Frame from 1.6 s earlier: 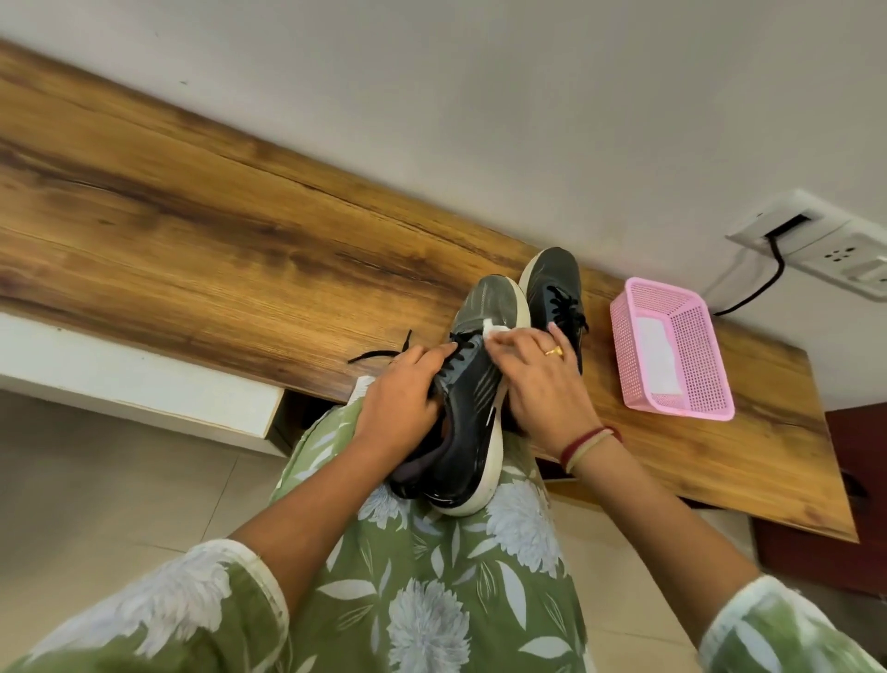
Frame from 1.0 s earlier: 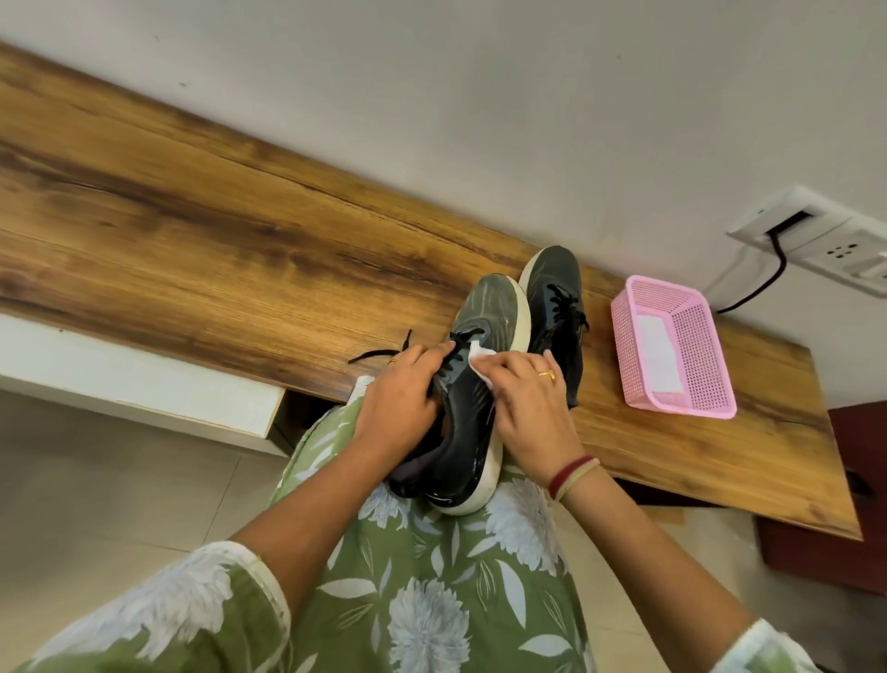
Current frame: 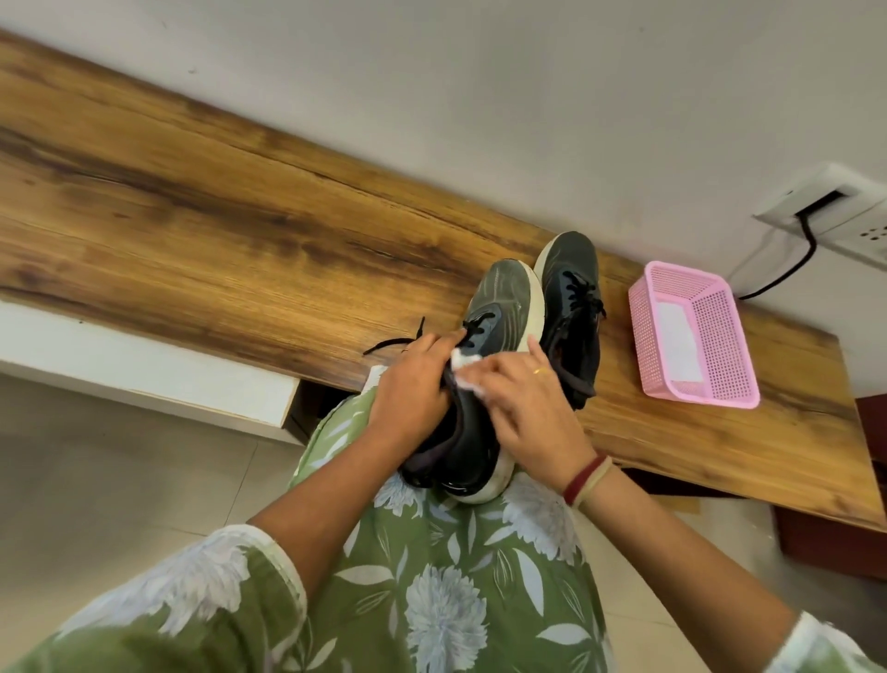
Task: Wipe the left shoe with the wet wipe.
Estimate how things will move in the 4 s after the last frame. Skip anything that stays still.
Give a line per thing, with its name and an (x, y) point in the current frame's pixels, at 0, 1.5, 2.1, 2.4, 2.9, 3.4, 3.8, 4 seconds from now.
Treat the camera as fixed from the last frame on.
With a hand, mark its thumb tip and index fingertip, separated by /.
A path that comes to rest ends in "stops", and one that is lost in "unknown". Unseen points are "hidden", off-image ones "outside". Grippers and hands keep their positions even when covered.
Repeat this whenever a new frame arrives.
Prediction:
white wet wipe: (466, 366) (523, 322) (532, 305) (525, 367) (534, 321) (523, 308) (507, 337) (505, 337)
right hand: (489, 388)/(461, 373) (525, 356)/(514, 330) (527, 345)/(518, 310) (533, 359)/(512, 346) (542, 349)/(526, 319) (528, 338)/(508, 309) (523, 350)/(496, 329) (520, 346)/(496, 314)

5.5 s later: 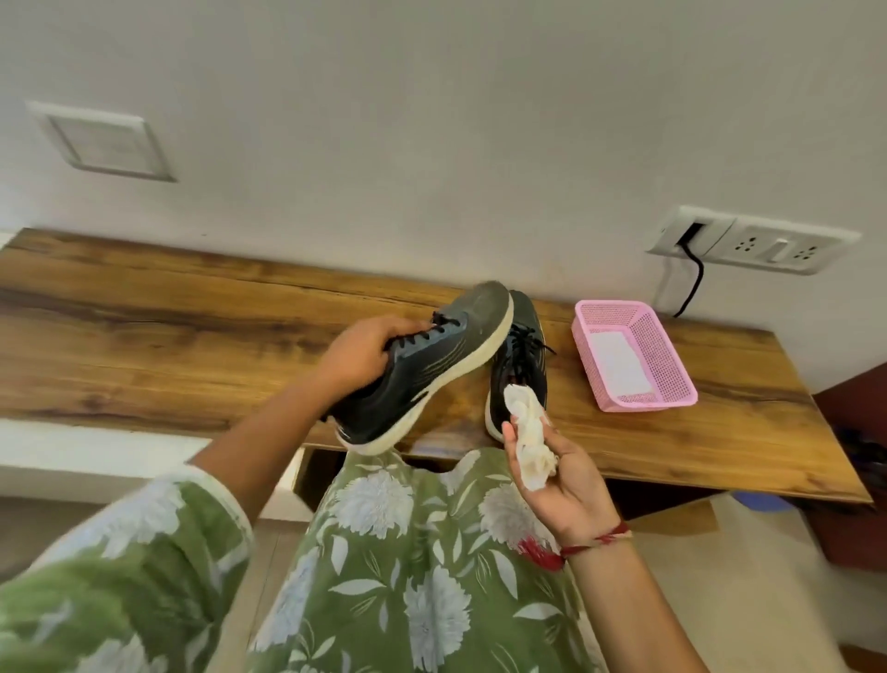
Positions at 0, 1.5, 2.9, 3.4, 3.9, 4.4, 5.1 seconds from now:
black and grey sneaker with white sole: (420, 366) (384, 459) (408, 459) (406, 460) (403, 461) (404, 455) (405, 435)
white wet wipe: (528, 436) (506, 466) (482, 455) (483, 448) (502, 435) (551, 457) (506, 443)
left hand: (402, 342)/(432, 320) (453, 443)/(406, 425) (461, 437)/(425, 429) (459, 440)/(426, 432) (468, 459)/(436, 430) (462, 464)/(439, 421) (476, 431)/(462, 409)
right hand: (527, 418)/(515, 393) (503, 450)/(500, 434) (485, 476)/(465, 460) (493, 457)/(487, 441) (503, 447)/(495, 423) (555, 436)/(558, 425) (513, 458)/(497, 426)

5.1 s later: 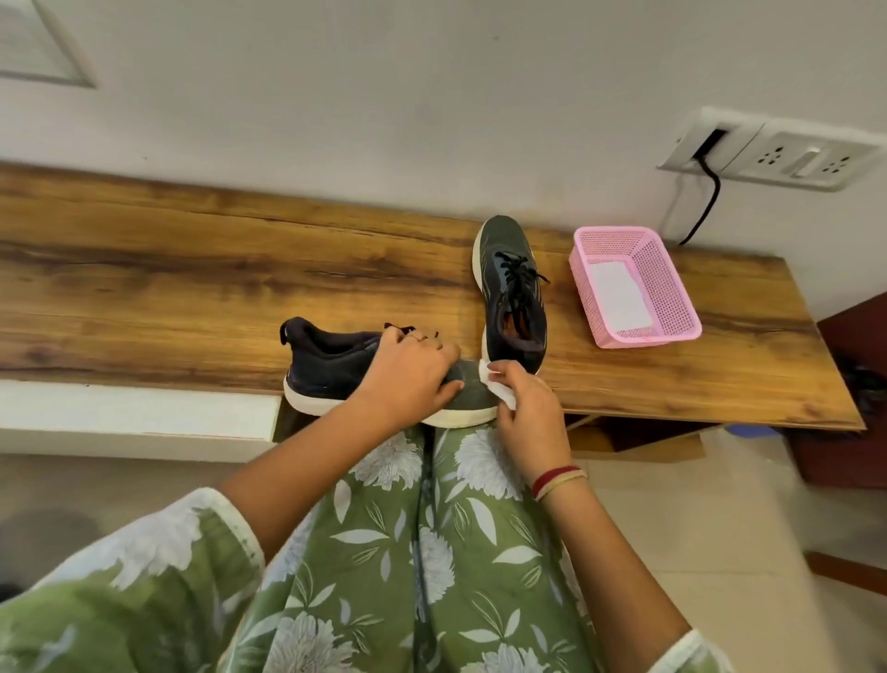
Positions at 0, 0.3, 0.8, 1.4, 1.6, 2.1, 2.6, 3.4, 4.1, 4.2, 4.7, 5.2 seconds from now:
white wet wipe: (498, 384) (532, 374) (485, 388) (457, 405) (461, 388) (532, 362) (454, 397) (478, 388) (472, 394) (461, 403) (544, 368) (487, 380)
left hand: (465, 373)/(450, 349) (471, 371)/(451, 340) (444, 381)/(435, 379) (439, 388)/(437, 364) (439, 385)/(435, 359) stops
right hand: (505, 400)/(488, 367) (536, 377)/(523, 354) (504, 419)/(484, 372) (463, 414)/(430, 367) (471, 398)/(445, 357) (534, 362)/(525, 330) (480, 421)/(461, 410) (486, 398)/(471, 368) (482, 398)/(466, 370) (476, 404)/(458, 374) (556, 344)/(541, 332) (499, 423)/(486, 391)

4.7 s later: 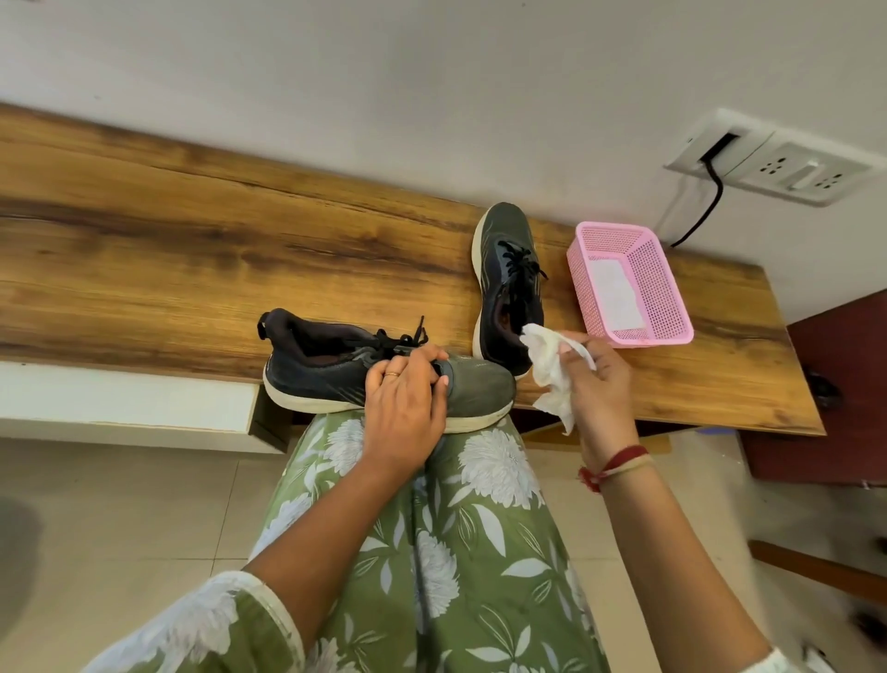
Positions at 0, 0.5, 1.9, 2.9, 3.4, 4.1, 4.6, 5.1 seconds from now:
white wet wipe: (552, 370) (487, 379) (466, 402) (466, 397) (468, 393) (568, 402) (556, 401) (495, 366)
left hand: (441, 375)/(442, 354) (443, 376)/(442, 356) (441, 379)/(439, 361) (443, 375)/(435, 365) (442, 376)/(437, 367) (440, 376)/(441, 358) (406, 413)/(395, 341) (427, 364)/(390, 332)
right hand: (565, 346)/(551, 333) (498, 425)/(486, 391) (469, 403)/(458, 398) (471, 401)/(465, 381) (470, 391)/(462, 373) (595, 392)/(576, 375) (588, 363)/(551, 354) (504, 400)/(499, 362)

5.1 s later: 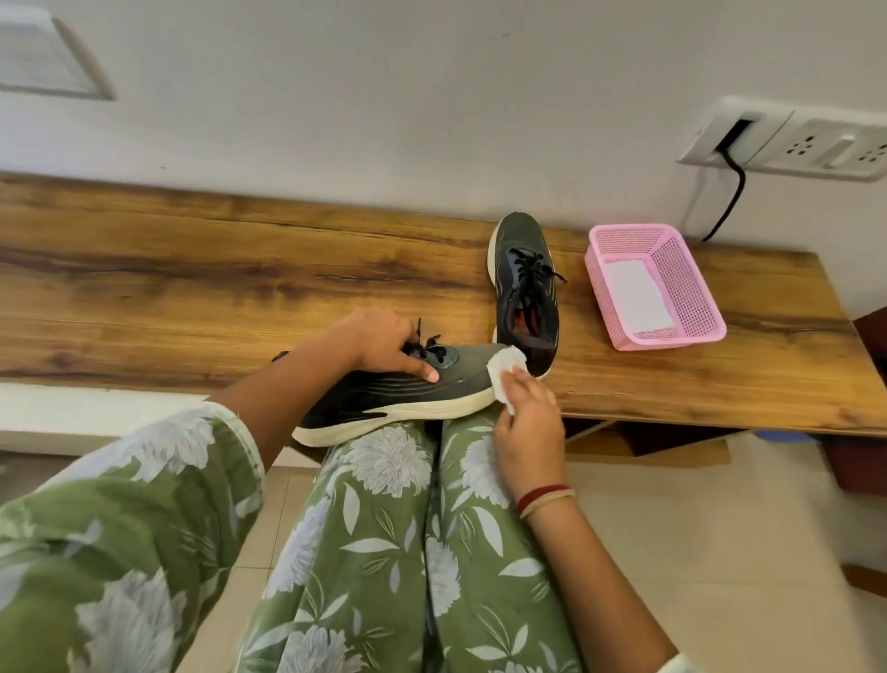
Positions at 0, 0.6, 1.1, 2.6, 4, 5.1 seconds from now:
white wet wipe: (504, 372) (491, 367) (488, 365) (496, 358) (471, 360) (453, 356)
left hand: (439, 373)/(407, 346) (443, 375)/(410, 345) (443, 375)/(412, 346) (450, 357)/(423, 353) (396, 361)/(359, 345) (387, 369)/(352, 356)
right hand: (515, 405)/(509, 368) (496, 404)/(486, 354) (503, 392)/(491, 344) (493, 387)/(487, 351) (456, 388)/(459, 378) (463, 368)/(454, 351)

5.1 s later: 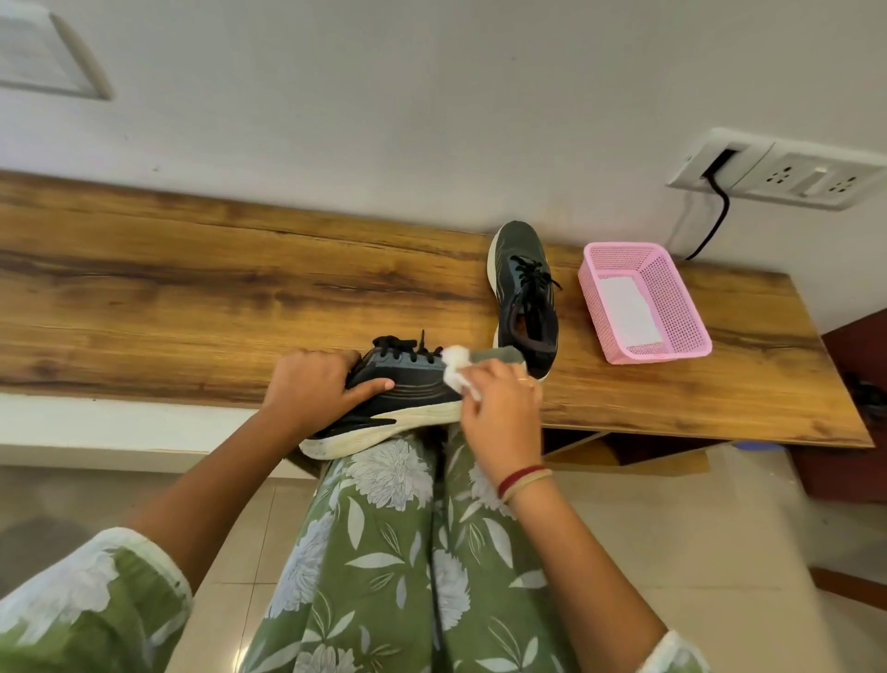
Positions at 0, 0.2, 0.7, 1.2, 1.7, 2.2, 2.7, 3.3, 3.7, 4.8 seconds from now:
black and grey sneaker with white sole: (406, 389) (421, 390) (438, 369) (427, 375) (420, 378) stops
white wet wipe: (459, 369) (558, 371) (552, 398) (533, 387) (520, 383) (478, 414) (487, 397) (476, 407) (493, 385) (475, 403)
left hand: (395, 382)/(354, 368) (409, 368)/(381, 349) (404, 348)/(411, 318) (479, 355)/(462, 332) (471, 408)/(449, 389) (463, 403)/(445, 388) stops
right hand: (470, 381)/(459, 364) (560, 360)/(553, 354) (562, 378)/(553, 372) (537, 373)/(528, 367) (527, 389)/(517, 379) (480, 406)/(464, 401) (483, 395)/(490, 382) (465, 407)/(480, 395) (490, 387)/(496, 377) (472, 403)/(484, 392)

